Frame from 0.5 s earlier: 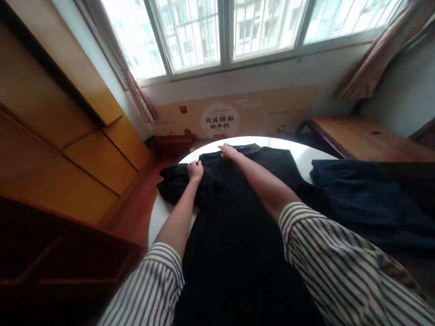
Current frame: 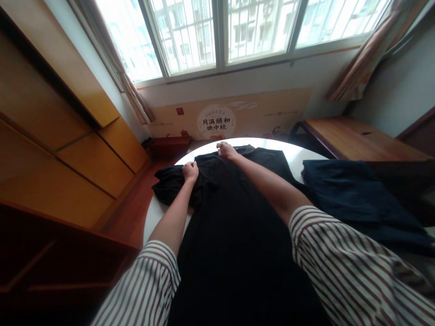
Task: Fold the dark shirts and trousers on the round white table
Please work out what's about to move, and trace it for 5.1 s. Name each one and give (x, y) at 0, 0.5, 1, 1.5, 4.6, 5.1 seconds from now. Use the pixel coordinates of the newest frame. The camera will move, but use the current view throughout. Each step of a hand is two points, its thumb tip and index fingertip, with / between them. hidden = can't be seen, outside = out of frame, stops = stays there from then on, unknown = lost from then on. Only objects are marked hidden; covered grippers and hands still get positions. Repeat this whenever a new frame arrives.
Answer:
black polo shirt: (238, 231) (248, 233) (245, 231) (253, 245) (245, 229) (247, 224)
left hand: (194, 162)/(196, 165) (194, 163)/(195, 165) (194, 162)/(195, 164) (195, 162)/(197, 162) (205, 155)/(200, 154) (188, 144)/(189, 140)
right hand: (219, 151)/(217, 148) (251, 152)/(256, 146) (256, 148)/(253, 147) (241, 190)/(241, 190) (269, 152)/(275, 149) (316, 130)/(314, 130)

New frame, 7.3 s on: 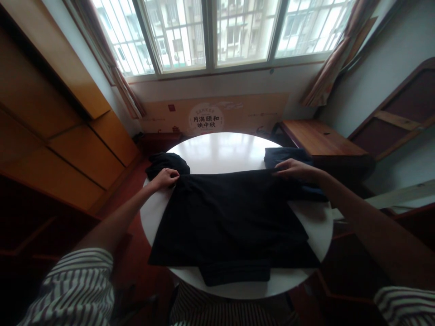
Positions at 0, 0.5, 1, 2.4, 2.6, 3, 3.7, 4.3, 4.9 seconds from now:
black polo shirt: (231, 220) (230, 219) (230, 218) (217, 144) (215, 129) (216, 214) (223, 216) (216, 209) (216, 210)
left hand: (179, 177)/(180, 180) (178, 184)/(179, 184) (172, 176)/(175, 175) (159, 123)/(156, 123) (142, 138)/(144, 130) (141, 254)/(160, 246) (204, 203)/(208, 198) (284, 263)/(281, 250) (301, 271)/(295, 246)

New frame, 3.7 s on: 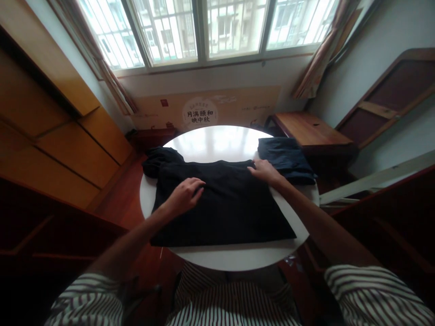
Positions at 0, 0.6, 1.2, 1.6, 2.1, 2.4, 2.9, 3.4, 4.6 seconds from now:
black polo shirt: (221, 203) (214, 197) (214, 199) (215, 196) (214, 207) (214, 205) (219, 206) (244, 201) (244, 202)
left hand: (202, 192)/(206, 187) (277, 239)/(274, 229) (291, 244)/(286, 224) (287, 238)/(296, 240) (189, 203)/(189, 200) (167, 208)/(156, 204) (183, 194)/(182, 184) (275, 234)/(278, 217) (247, 239)/(255, 228)
right hand: (247, 169)/(251, 166) (250, 160)/(249, 154) (241, 165)/(242, 161) (248, 158)/(249, 157) (205, 194)/(201, 182) (199, 208)/(195, 194) (205, 183)/(199, 179) (242, 190)/(245, 166) (247, 180)/(246, 181)

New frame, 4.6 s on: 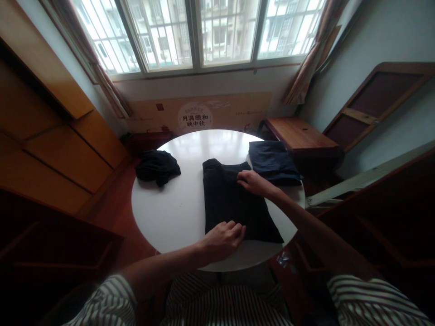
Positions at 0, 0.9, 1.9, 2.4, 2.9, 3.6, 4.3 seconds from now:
left hand: (238, 239)/(245, 228) (227, 168)/(227, 164) (231, 167)/(228, 169) (230, 254)/(230, 242) (224, 238)/(225, 239) (222, 253)/(230, 248) (218, 172)/(214, 168)
right hand: (238, 182)/(237, 183) (250, 174)/(247, 170) (267, 219)/(261, 209) (266, 245)/(263, 229) (260, 231)/(250, 222) (266, 236)/(260, 231) (237, 176)/(233, 160)

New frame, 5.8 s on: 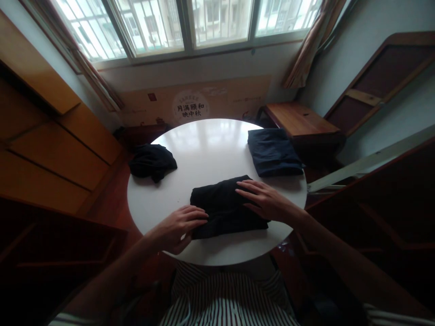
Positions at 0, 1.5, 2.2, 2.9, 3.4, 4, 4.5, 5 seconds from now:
black polo shirt: (226, 208) (215, 196) stops
left hand: (194, 233)/(210, 225) (200, 213)/(205, 206) (192, 175)/(193, 177) (198, 216)/(189, 209) (195, 215)/(192, 216) (196, 200)/(186, 215) (200, 195)/(203, 190) (209, 194)/(198, 179)
right hand: (246, 203)/(236, 193) (242, 212)/(234, 199) (227, 172)/(226, 172) (189, 186)/(188, 178) (184, 180)/(184, 181) (183, 181)/(183, 182) (209, 193)/(204, 183) (223, 189)/(229, 174)

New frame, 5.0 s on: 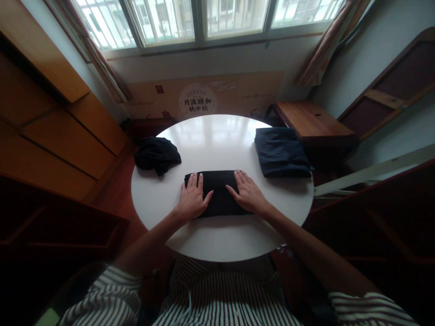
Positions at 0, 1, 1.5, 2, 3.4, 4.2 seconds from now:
black polo shirt: (217, 193) (218, 194) (239, 170) (280, 151) stops
crumpled black garment: (157, 155) (157, 155) (157, 155) (157, 155) (157, 153) (209, 163)
left hand: (212, 191)/(202, 175) (221, 186)/(218, 179) (230, 157)/(227, 143) (267, 145)/(262, 144) (230, 172)/(232, 161) (202, 154)/(207, 157)
right hand: (227, 187)/(233, 172) (238, 214)/(237, 205) (253, 170)/(276, 147) (287, 143)/(301, 126) (223, 173)/(217, 164) (232, 166)/(229, 168)

